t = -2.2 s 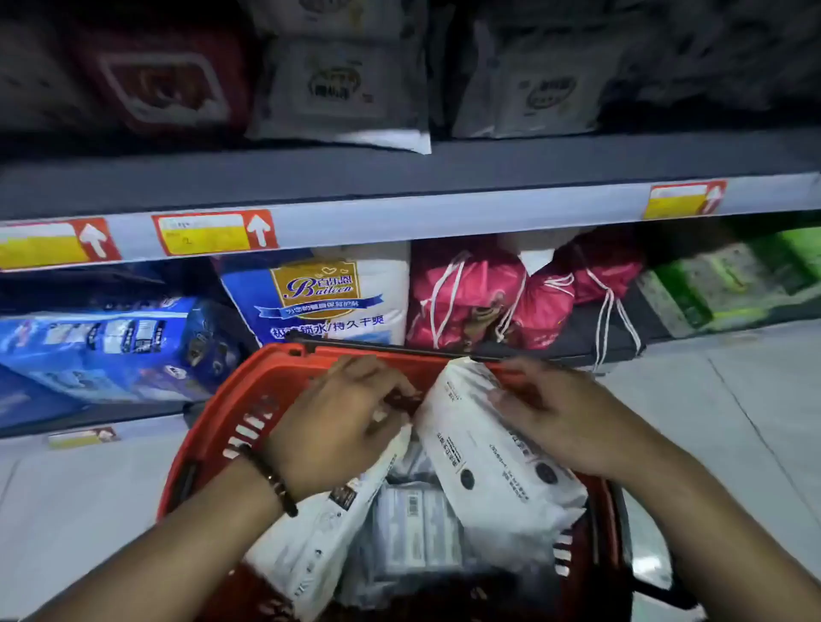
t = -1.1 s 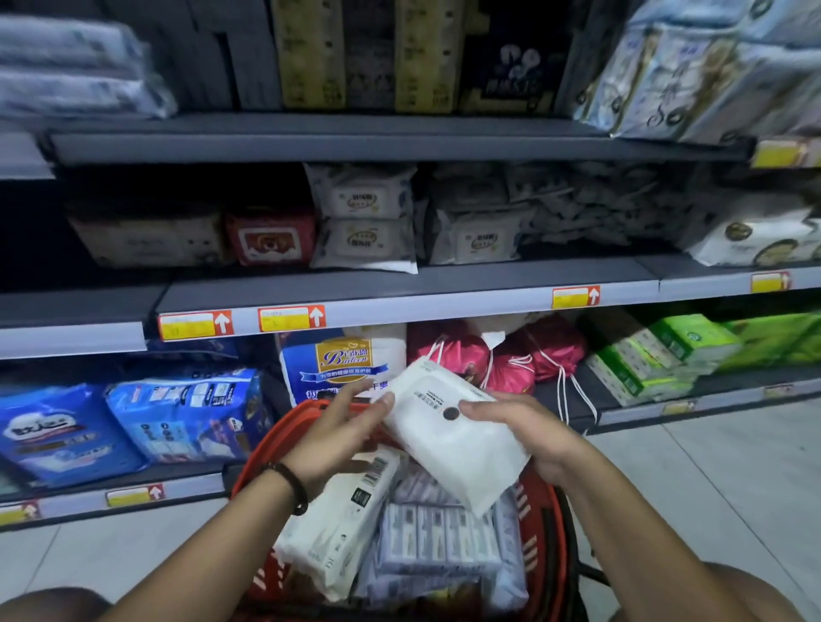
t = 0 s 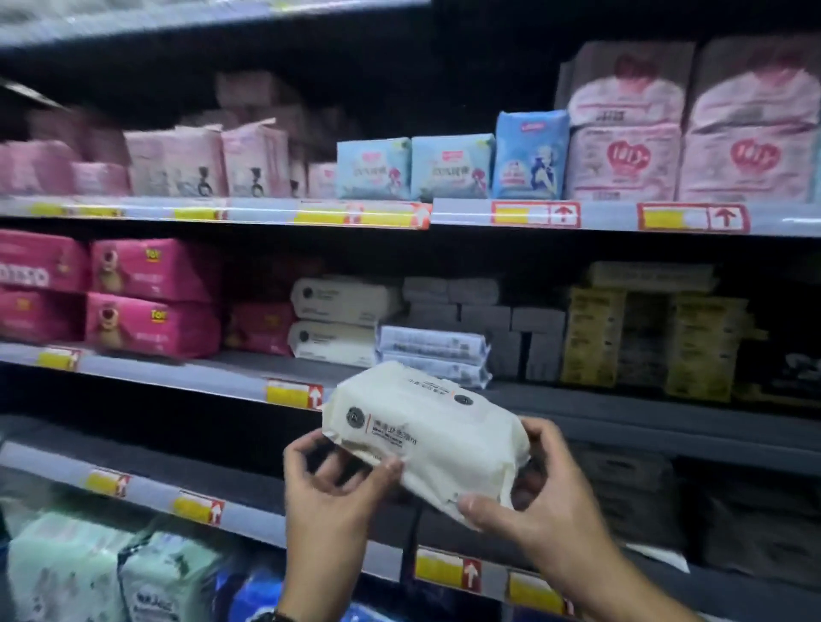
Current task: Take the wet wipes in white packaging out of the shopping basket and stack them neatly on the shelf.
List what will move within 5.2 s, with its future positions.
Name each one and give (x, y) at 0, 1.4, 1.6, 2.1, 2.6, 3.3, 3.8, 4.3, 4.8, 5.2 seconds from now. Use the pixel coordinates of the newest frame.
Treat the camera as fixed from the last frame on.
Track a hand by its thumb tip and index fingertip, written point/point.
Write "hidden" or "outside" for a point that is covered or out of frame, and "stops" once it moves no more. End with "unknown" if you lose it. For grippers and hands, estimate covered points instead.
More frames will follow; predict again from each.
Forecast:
white wet wipes pack: (426, 433) (323, 358) stops
white wet wipes pack: outside outside outside outside outside outside outside (441, 427) (297, 290) (302, 299)
left hand: (397, 470)/(342, 433) (458, 488)/(453, 465) outside outside outside outside outside (389, 478)/(365, 402) (269, 308)/(265, 294) (272, 315)/(263, 308)
right hand: (460, 521)/(495, 438) (475, 545)/(492, 523) outside outside outside outside outside (491, 503)/(498, 440) (338, 298)/(344, 281) (356, 315)/(367, 299)

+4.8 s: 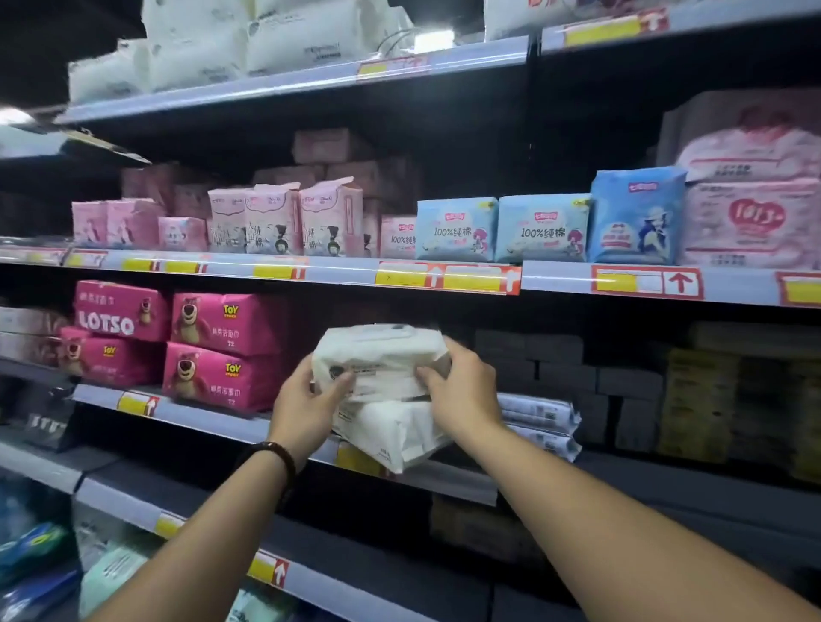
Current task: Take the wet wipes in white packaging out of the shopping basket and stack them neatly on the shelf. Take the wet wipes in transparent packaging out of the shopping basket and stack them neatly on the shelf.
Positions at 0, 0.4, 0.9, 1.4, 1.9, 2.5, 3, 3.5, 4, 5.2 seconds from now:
left hand: (350, 375)/(346, 359) (351, 379)/(340, 371) outside outside outside outside outside outside outside outside
right hand: (420, 366)/(424, 346) (437, 381)/(445, 361) outside outside outside outside outside outside outside outside

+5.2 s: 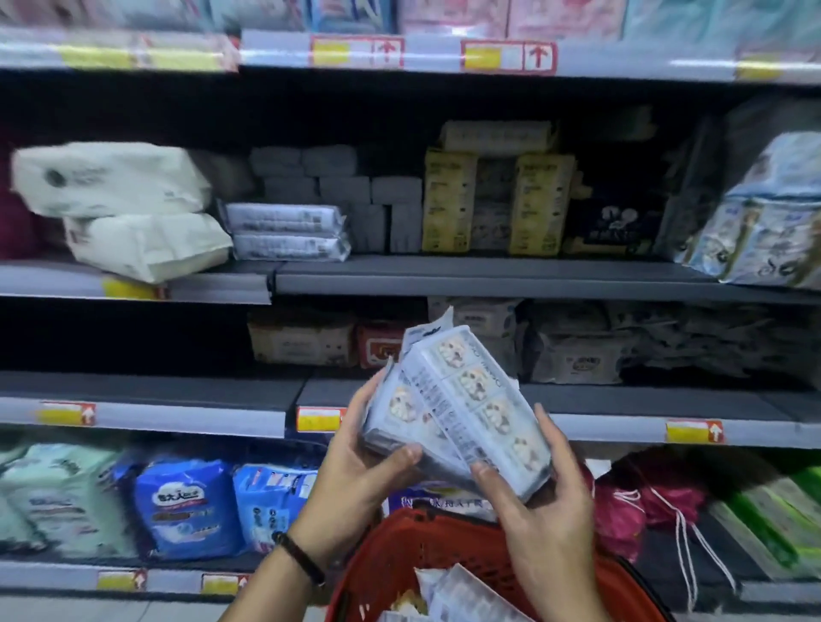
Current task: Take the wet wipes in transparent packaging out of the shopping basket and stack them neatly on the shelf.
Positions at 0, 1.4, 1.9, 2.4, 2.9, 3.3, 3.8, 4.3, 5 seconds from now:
transparent wet wipes pack: (408, 421) (284, 197) (275, 198) stops
transparent wet wipes pack: (477, 404) (279, 155) stops
transparent wet wipes pack: (472, 598) (472, 598) (472, 598) (472, 598) (500, 617) (502, 610) (468, 597) (430, 563) (463, 536)
transparent wet wipes pack: outside outside outside outside outside outside outside (545, 597) (522, 500)
left hand: (421, 451)/(393, 378) (236, 197)/(226, 149) (313, 279)/(311, 270) (439, 619)/(431, 597) outside/(469, 586) outside/(479, 582) (481, 575)/(463, 579) (437, 536)/(427, 537) (472, 474)/(488, 494)
right hand: (470, 475)/(528, 408) (281, 158)/(334, 169) (325, 246)/(342, 234) outside/(526, 613) outside/(531, 609) (496, 598)/(498, 604) outside (533, 606)/(526, 586) (485, 531)/(496, 506)

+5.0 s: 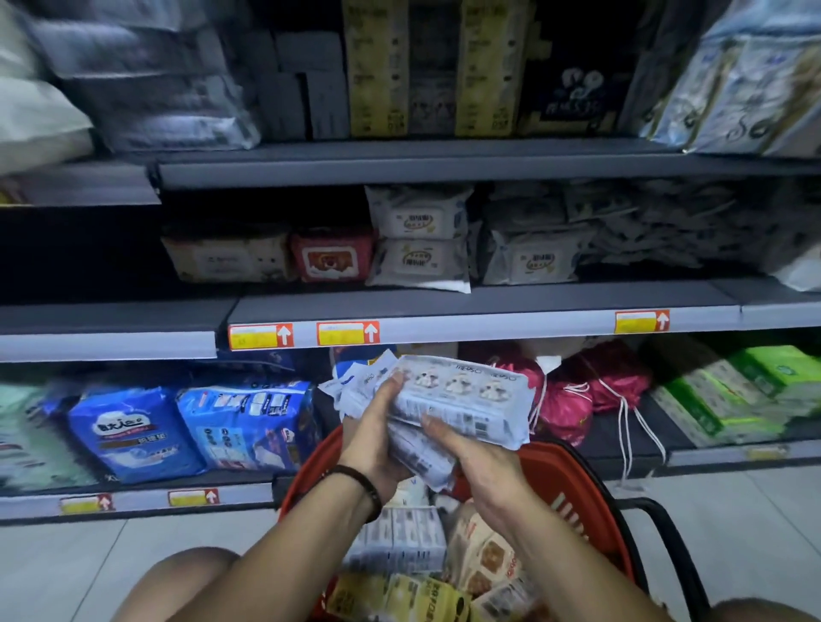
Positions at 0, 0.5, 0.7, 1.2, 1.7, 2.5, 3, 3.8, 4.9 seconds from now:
transparent wet wipes pack: (398, 436) (383, 386) (393, 362) (345, 268) (312, 130) (328, 132) stops
transparent wet wipes pack: (459, 398) (434, 361) (425, 334) (367, 205) (310, 80) (319, 81) stops
transparent wet wipes pack: (395, 539) (395, 539) (395, 539) hidden hidden hidden (402, 533) (422, 467) (381, 200)
left hand: (410, 377)/(429, 396) (402, 351)/(376, 364) (411, 361)/(382, 339) (360, 281)/(303, 214) (305, 104)/(223, 66) (305, 178)/(292, 147) (382, 567)/(370, 492) (431, 485)/(404, 459) (335, 237)/(308, 187)
right hand: (422, 430)/(436, 406) (438, 407)/(470, 376) (430, 388)/(458, 360) (378, 253)/(427, 215) (321, 71)/(384, 78) (375, 150)/(388, 130) (429, 554)/(447, 555) (457, 528)/(475, 482) (451, 259)/(470, 210)

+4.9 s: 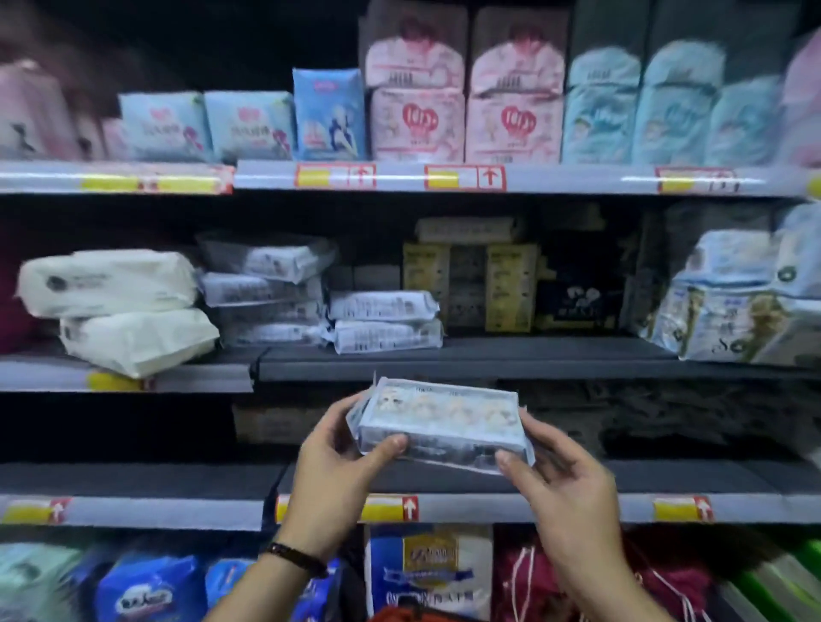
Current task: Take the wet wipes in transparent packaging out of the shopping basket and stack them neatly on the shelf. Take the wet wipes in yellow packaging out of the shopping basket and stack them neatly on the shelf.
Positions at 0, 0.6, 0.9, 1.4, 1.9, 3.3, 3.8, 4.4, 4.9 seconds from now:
transparent wet wipes pack: (443, 423) (383, 271) (382, 278) stops
yellow wet wipes pack: outside outside outside outside outside outside outside outside (456, 600)
yellow wet wipes pack: hidden hidden hidden hidden hidden outside outside (491, 601) (499, 561)
left hand: (400, 441)/(382, 399) (356, 279)/(328, 252) (354, 293)/(323, 262) (437, 569)/(436, 567) outside outside/(364, 620) (380, 621)/(369, 613) (435, 591)/(432, 607) (470, 550)/(475, 569)
right hand: (495, 465)/(508, 423) (433, 259)/(448, 252) (436, 272)/(446, 271) (487, 541)/(486, 543) outside outside outside (511, 599)/(498, 586) (514, 592)/(565, 516)

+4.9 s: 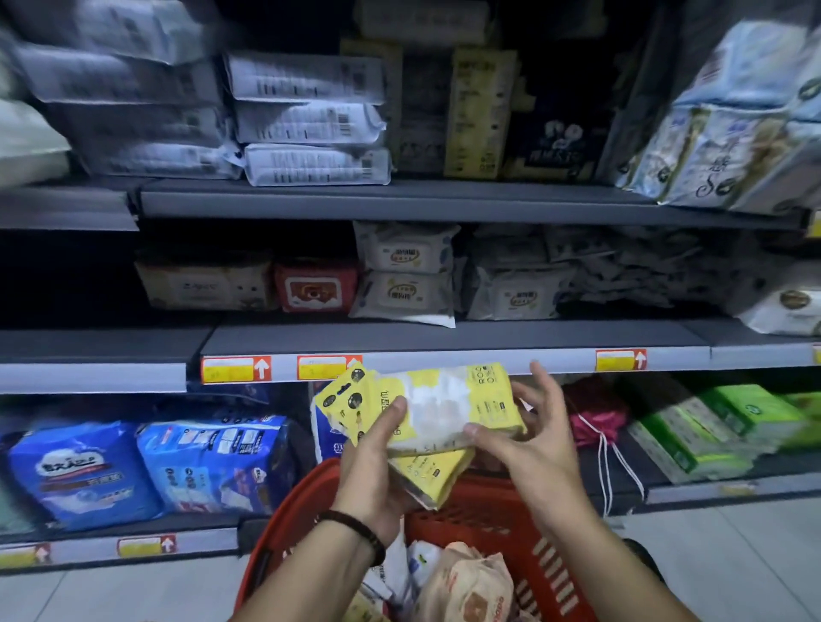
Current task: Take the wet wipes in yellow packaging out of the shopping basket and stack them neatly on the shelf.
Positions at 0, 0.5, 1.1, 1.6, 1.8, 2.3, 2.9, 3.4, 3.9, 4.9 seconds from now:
yellow wet wipes pack: (391, 442) (413, 438) (408, 436) (408, 419) (421, 402) (474, 277) (460, 165) (471, 150) hidden hidden
yellow wet wipes pack: (443, 408) (461, 401) (452, 389) (448, 381) (459, 361) (505, 210) (462, 120) (469, 109) hidden hidden
yellow wet wipes pack: (366, 608) (366, 608) (366, 608) (366, 608) (366, 608) (366, 608) (366, 608) (366, 608) (366, 608) (325, 602)
left hand: (413, 400)/(419, 419) (426, 396)/(421, 400) (407, 390)/(450, 403) (418, 375)/(412, 381) (405, 378)/(434, 372) (445, 286)/(415, 256) (435, 153)/(410, 137) (451, 308)/(450, 308) (370, 603)/(373, 560) (384, 549)/(382, 517)
right hand: (456, 436)/(515, 367) (467, 427)/(500, 406) (512, 381)/(455, 432) (464, 437)/(511, 379) (466, 429)/(520, 373) (531, 271)/(607, 204) (492, 135)/(508, 141) (480, 277)/(482, 281) (440, 603)/(442, 576) outside/(354, 591)

